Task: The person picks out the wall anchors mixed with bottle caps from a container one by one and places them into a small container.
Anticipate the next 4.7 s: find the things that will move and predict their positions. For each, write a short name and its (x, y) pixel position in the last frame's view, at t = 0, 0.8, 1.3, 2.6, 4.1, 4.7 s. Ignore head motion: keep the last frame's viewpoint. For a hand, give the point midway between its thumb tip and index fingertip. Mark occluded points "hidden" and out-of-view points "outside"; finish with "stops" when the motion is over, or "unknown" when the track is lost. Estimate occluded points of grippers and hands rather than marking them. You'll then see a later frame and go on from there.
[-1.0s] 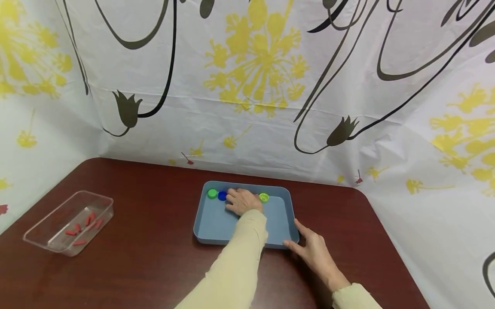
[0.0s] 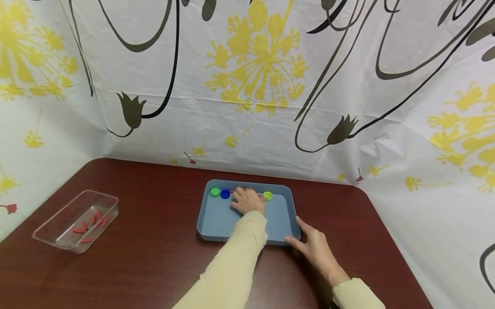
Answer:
thick red wall anchor: (261, 195) (262, 189) (266, 185) (156, 170) (94, 217) (94, 217)
left hand: (259, 194) (271, 190) (272, 185) (164, 172) (151, 181) (230, 178)

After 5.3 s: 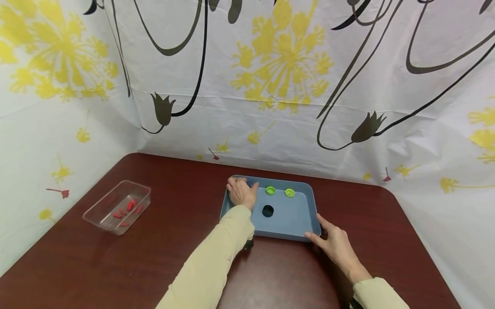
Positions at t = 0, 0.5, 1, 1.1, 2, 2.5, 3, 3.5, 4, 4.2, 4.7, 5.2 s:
thin red wall anchor: hidden hidden hidden hidden hidden hidden hidden hidden (253, 186) (253, 187) (254, 181) (256, 172)
left hand: (257, 182) (253, 185) (252, 185) (252, 186) (249, 185) (251, 185) (252, 186) (252, 186) (256, 187) (258, 187) (262, 182) (264, 172)

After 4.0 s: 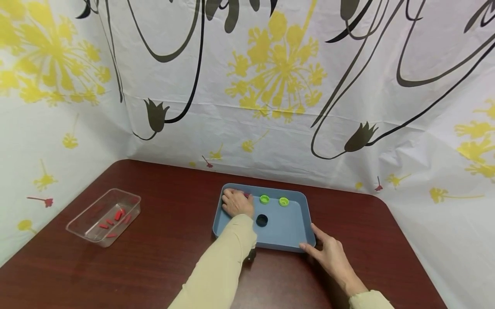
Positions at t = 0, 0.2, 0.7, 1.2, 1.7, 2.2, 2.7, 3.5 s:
thin red wall anchor: (247, 194) (247, 194) (249, 188) (251, 179) (238, 168) (203, 163) (153, 170) (117, 201)
left hand: (250, 195) (252, 194) (256, 189) (258, 180) (246, 169) (210, 164) (160, 170) (126, 200)

